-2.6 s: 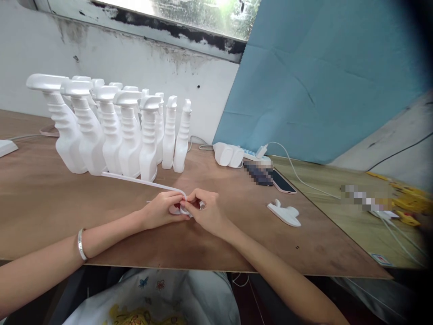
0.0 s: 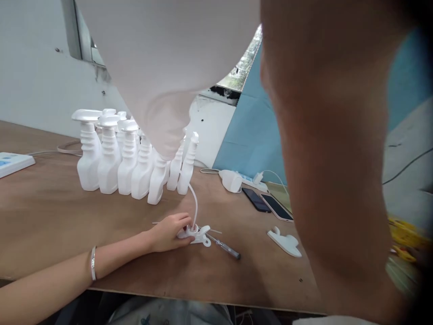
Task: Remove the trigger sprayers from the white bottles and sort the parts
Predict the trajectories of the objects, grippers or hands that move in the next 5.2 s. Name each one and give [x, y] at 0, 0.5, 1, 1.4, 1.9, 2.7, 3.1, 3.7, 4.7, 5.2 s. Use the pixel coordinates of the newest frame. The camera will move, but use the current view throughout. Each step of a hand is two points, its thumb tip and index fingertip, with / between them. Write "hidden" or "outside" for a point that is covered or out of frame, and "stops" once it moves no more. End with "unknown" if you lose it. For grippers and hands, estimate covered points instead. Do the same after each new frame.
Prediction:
white plastic bottle: hidden hidden [174, 92] [209, 179] [222, 194] [214, 187] [215, 190] [215, 192] [214, 202] [214, 201]
white trigger sprayer head: [194, 235] [195, 234] [196, 235] [197, 234] [175, 204] [167, 199] [168, 201] [170, 203] [175, 204] [173, 201]
left hand: [192, 238]/[192, 233] [193, 237]/[194, 232] [193, 238]/[193, 231] [196, 237]/[193, 231] [187, 205]/[185, 202] [178, 195]/[177, 195] [178, 196]/[177, 197] [181, 199]/[179, 200] [185, 214]/[184, 202] [184, 208]/[182, 198]

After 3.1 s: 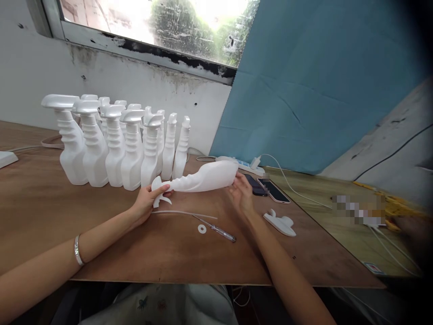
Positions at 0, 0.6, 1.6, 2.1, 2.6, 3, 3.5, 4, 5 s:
white plastic bottle: [208, 177] [209, 179] [208, 189] [208, 188] [209, 189] [230, 203] [181, 177] [165, 176] [165, 171]
white trigger sprayer head: [159, 190] [161, 193] [165, 194] [164, 190] [164, 191] [175, 214] [193, 129] [172, 128] [171, 126]
white trigger sprayer head: [280, 223] [280, 223] [280, 223] [280, 223] [280, 223] [280, 223] [280, 223] [280, 223] [271, 215]
small white gasket ring: [202, 228] [202, 228] [202, 228] [202, 228] [202, 228] [202, 228] [202, 228] [202, 228] [185, 232]
left hand: [170, 186]/[170, 186] [173, 189]/[172, 189] [177, 203]/[175, 191] [175, 197]/[173, 187] [175, 197]/[172, 190] [179, 216]/[186, 204] [183, 241]/[184, 238] [180, 242]/[200, 236] [185, 232]/[185, 234]
right hand: [234, 180]/[234, 174] [235, 178]/[234, 179] [230, 177]/[228, 181] [231, 177]/[225, 180] [232, 182]/[229, 181] [181, 221]/[173, 209] [178, 139]/[178, 137] [158, 138]/[169, 134] [266, 205]/[270, 198]

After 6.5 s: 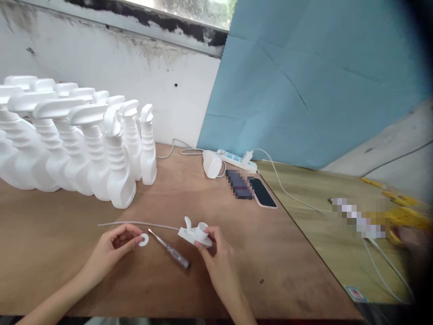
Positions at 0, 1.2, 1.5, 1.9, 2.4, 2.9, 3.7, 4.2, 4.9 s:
white trigger sprayer head: [196, 234] [133, 266] [129, 275] [127, 283] [127, 281] [131, 276] [125, 281] stops
thin white dip tube: [139, 223] [139, 223] [139, 223] [139, 223] [139, 223] [139, 223] [134, 216] [176, 214] [197, 228]
small white gasket ring: [143, 239] [140, 263] [137, 267] [133, 273] [134, 272] [136, 266] [137, 271] stops
small clear-handled screwdriver: [172, 251] [172, 251] [172, 251] [172, 251] [172, 251] [162, 248] [219, 235] stops
left hand: [143, 239]/[141, 239] [135, 259]/[134, 260] [124, 284]/[131, 277] [119, 295]/[134, 285] [125, 291]/[132, 280] [129, 285]/[135, 272] stops
right hand: [198, 244]/[202, 238] [138, 273]/[140, 260] [135, 283]/[136, 273] [138, 283]/[132, 283] [139, 282]/[140, 265] [175, 263]/[167, 262] [169, 226]/[170, 231] [140, 261]/[142, 259] [137, 271]/[134, 275]

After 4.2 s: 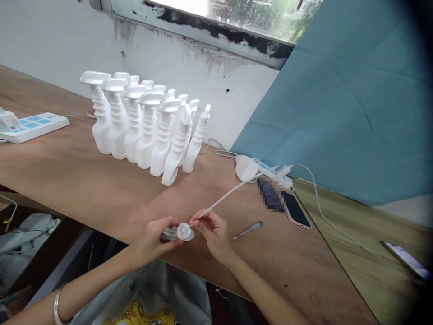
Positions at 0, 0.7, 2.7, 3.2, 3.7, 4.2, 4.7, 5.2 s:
white plastic bottle: [246, 169] [246, 169] hidden hidden hidden [231, 152] [238, 154] [237, 156]
white trigger sprayer head: [179, 233] [178, 233] [209, 187] stops
thin white dip tube: [225, 196] [242, 212] [234, 160] [237, 163] [224, 179] hidden hidden hidden
left hand: [181, 240]/[183, 230] [181, 240]/[182, 230] [211, 190]/[209, 185] stops
right hand: [194, 221]/[195, 221] [190, 229]/[187, 230] unknown

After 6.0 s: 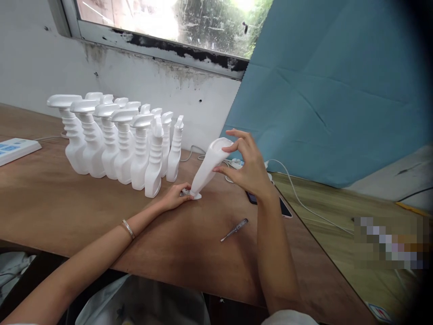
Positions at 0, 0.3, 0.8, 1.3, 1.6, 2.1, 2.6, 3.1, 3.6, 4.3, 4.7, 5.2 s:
white plastic bottle: [211, 162] [210, 164] [210, 164] [218, 167] [219, 168] [215, 172] [231, 179] [213, 180] [192, 168] [185, 164] stops
white trigger sprayer head: [192, 194] [192, 194] [192, 197] [189, 195] [194, 209] [191, 207] [186, 188] [241, 140] [202, 133] [193, 129] stops
left hand: [193, 197]/[195, 190] [193, 197]/[196, 189] [196, 200]/[195, 193] [196, 197]/[191, 191] [200, 211]/[194, 203] [198, 203]/[195, 189] [180, 175]/[191, 184] [199, 212]/[201, 204] [198, 214]/[203, 201] [198, 215]/[202, 202] [197, 215]/[200, 208] [197, 215]/[199, 210]
right hand: [215, 165]/[222, 151] [220, 161]/[221, 148] [218, 155]/[224, 148] [229, 149]/[238, 153] [234, 153]/[234, 152] [206, 200]/[193, 176] [199, 189]/[190, 182] [219, 153]/[222, 149] [194, 140]/[200, 135] [183, 155]/[187, 154] [184, 165]/[186, 162] [173, 176]/[185, 164]

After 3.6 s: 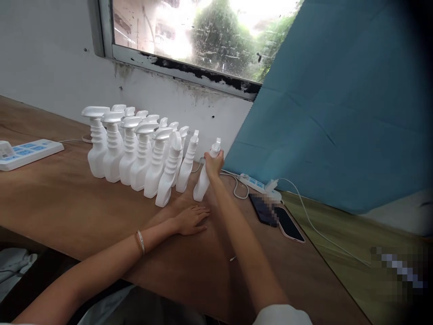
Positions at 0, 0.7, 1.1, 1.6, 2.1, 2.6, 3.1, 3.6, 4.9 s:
white plastic bottle: [204, 180] [196, 175] [196, 176] [195, 173] [196, 171] [196, 172] [208, 181] [212, 208] [209, 208]
white trigger sprayer head: [216, 147] [207, 142] [206, 143] [205, 143] [204, 142] [204, 142] [220, 148] [229, 171] [217, 172]
left hand: [207, 228]/[212, 215] [206, 229]/[211, 215] [206, 229]/[208, 221] [205, 229]/[208, 223] [206, 229]/[206, 223] [206, 229]/[205, 223] [205, 223]/[208, 219] [218, 207]/[218, 194] [240, 185]/[230, 195]
right hand: [207, 153]/[213, 149] [195, 167]/[198, 165] [196, 176]/[196, 173] [183, 186]/[196, 175] [184, 188]/[195, 176] [185, 188]/[194, 177] [203, 195]/[206, 190] [212, 224]/[209, 215] [216, 225]/[210, 208]

